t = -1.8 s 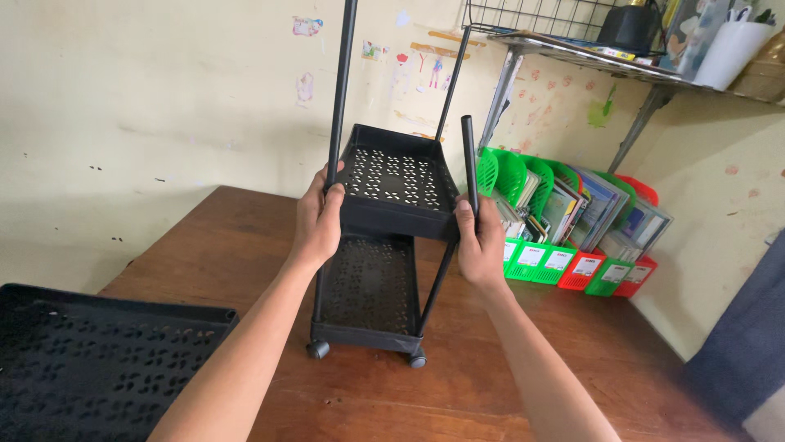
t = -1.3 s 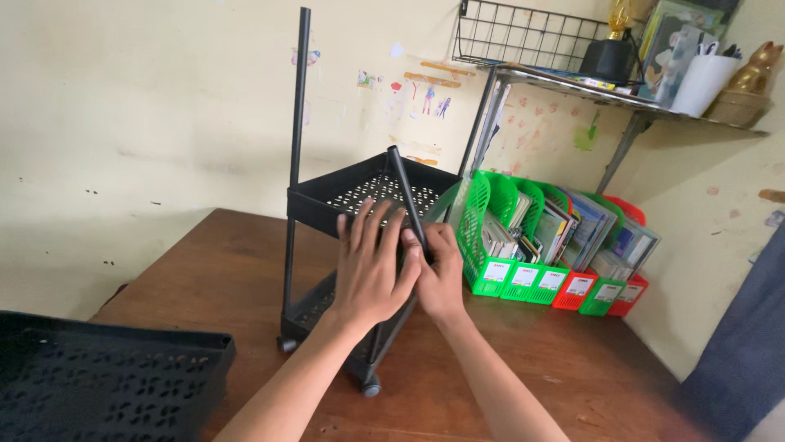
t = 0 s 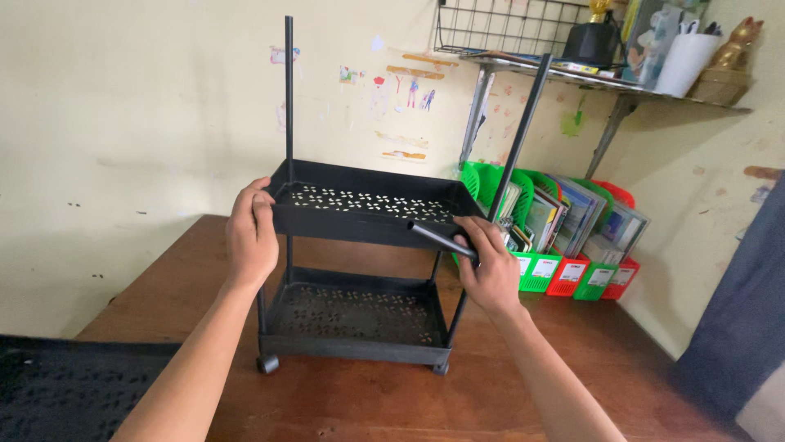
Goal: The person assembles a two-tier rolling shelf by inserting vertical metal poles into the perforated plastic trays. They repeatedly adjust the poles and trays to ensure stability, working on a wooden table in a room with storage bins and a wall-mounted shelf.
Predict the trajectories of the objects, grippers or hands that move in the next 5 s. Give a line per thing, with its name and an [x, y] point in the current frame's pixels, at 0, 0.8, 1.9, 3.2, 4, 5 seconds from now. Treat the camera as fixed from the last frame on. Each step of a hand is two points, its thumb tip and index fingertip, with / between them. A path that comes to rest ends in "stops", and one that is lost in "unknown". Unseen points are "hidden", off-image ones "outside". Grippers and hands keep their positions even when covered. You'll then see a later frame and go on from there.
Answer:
black two-tier rolling shelf: [362, 252] [362, 249] [341, 260] [335, 258] stops
black metal pole: [446, 242] [422, 282] [416, 222] [424, 116] [421, 136] [414, 119]
left hand: [258, 198]/[270, 187] [361, 234]/[345, 195] [360, 228]/[356, 205] [402, 255]/[390, 239] [402, 253]/[389, 238] [400, 253]/[382, 245]
right hand: [457, 240]/[459, 219] [446, 267]/[436, 238] [404, 235]/[395, 232] [396, 131]/[415, 169] [399, 142]/[400, 177] [431, 102]/[418, 156]

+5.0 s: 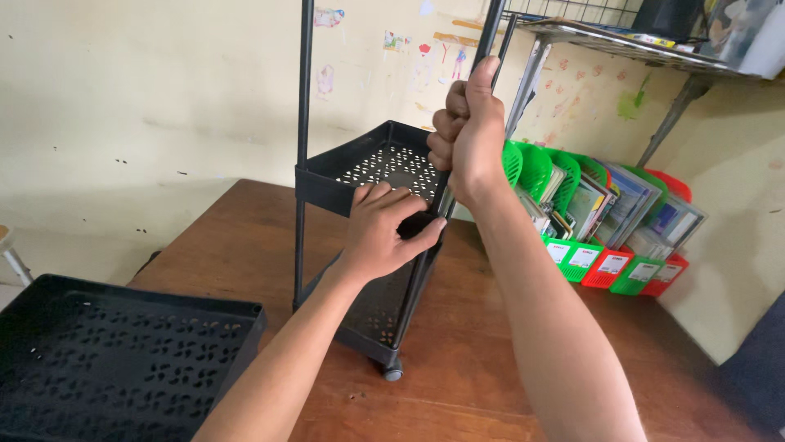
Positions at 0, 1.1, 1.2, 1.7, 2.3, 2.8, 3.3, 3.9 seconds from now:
black two-tier rolling shelf: [374, 227] [374, 210] [374, 217] [401, 220] [388, 217] [390, 222] [390, 219] [379, 212]
black metal pole: [476, 80] [478, 79] [473, 89] [473, 101] [477, 96] [476, 98] [481, 104] [475, 101]
left hand: [444, 225]/[425, 216] [444, 210]/[424, 201] [444, 213]/[422, 202] [453, 222]/[429, 212] [454, 221]/[425, 213] [452, 250]/[424, 208] [450, 237]/[427, 204] [443, 230]/[422, 207]
right hand: [498, 61]/[475, 122] [509, 26]/[482, 51] outside/[506, 2] outside/[522, 18] outside/[517, 12] [441, 119]/[448, 149] [444, 132]/[462, 157] [427, 134]/[456, 146]

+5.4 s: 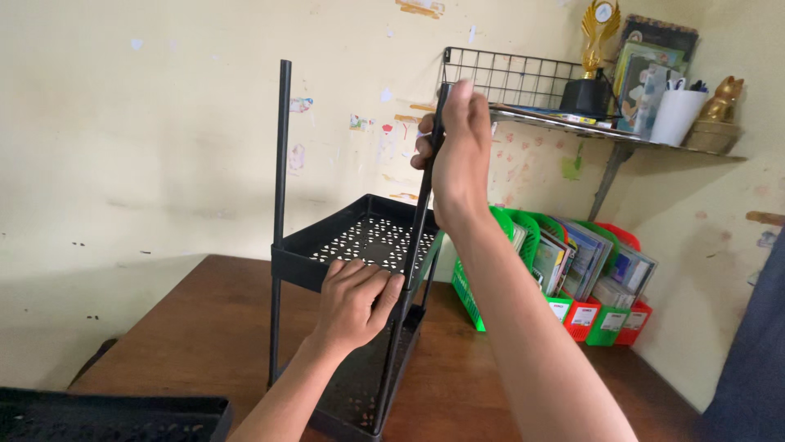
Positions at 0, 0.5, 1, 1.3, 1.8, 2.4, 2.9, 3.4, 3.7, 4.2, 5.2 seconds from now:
black two-tier rolling shelf: [356, 301] [363, 298] [377, 300] [374, 300] [360, 296] [355, 289] [380, 310] [387, 304] [389, 300] [359, 310] [397, 301]
black metal pole: [426, 184] [359, 183] stops
left hand: [399, 278]/[387, 293] [406, 290]/[374, 298] [288, 254]/[293, 234] [276, 254]/[275, 228] [329, 279]/[305, 243] [408, 293]/[392, 280] [337, 275]/[348, 264] [336, 258]/[346, 248] [341, 261]/[334, 237] [408, 306]/[410, 278] [345, 274]/[352, 276]
right hand: [464, 80]/[438, 107] [456, 131]/[415, 153] [504, 269]/[533, 243] [489, 273]/[490, 256] [468, 293]/[479, 275] [414, 307]/[407, 286] [437, 301]/[437, 292] [468, 275]/[453, 263] [467, 274]/[455, 276] [422, 297]/[416, 284] [462, 278]/[456, 262]

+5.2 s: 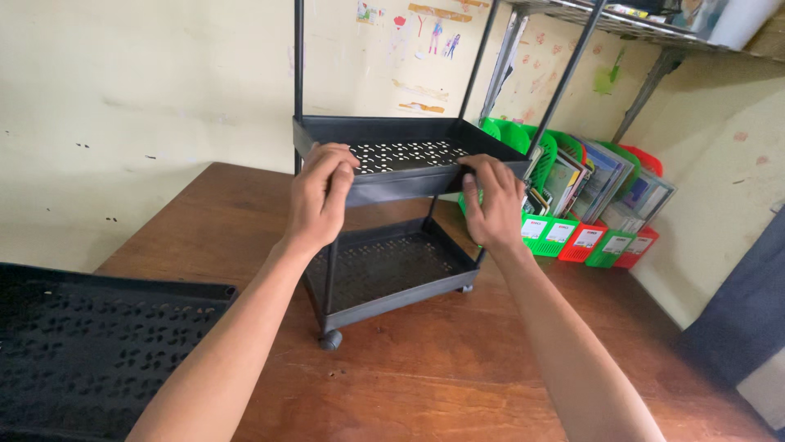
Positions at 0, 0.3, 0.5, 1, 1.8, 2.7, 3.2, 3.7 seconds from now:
black metal pole: hidden hidden hidden hidden hidden [35, 402] [31, 371] [207, 281]
left hand: [345, 163]/[352, 167] [293, 148]/[310, 134] [288, 145]/[301, 124] [295, 158]/[294, 141] [119, 322]/[121, 308] outside/[11, 390] outside [127, 314]/[128, 291]
right hand: [469, 179]/[464, 162] [536, 182]/[557, 170] [546, 182]/[527, 177] [541, 182]/[560, 166] [200, 293]/[181, 279] [52, 411]/[92, 413] [82, 365]/[90, 363] [293, 253]/[289, 253]

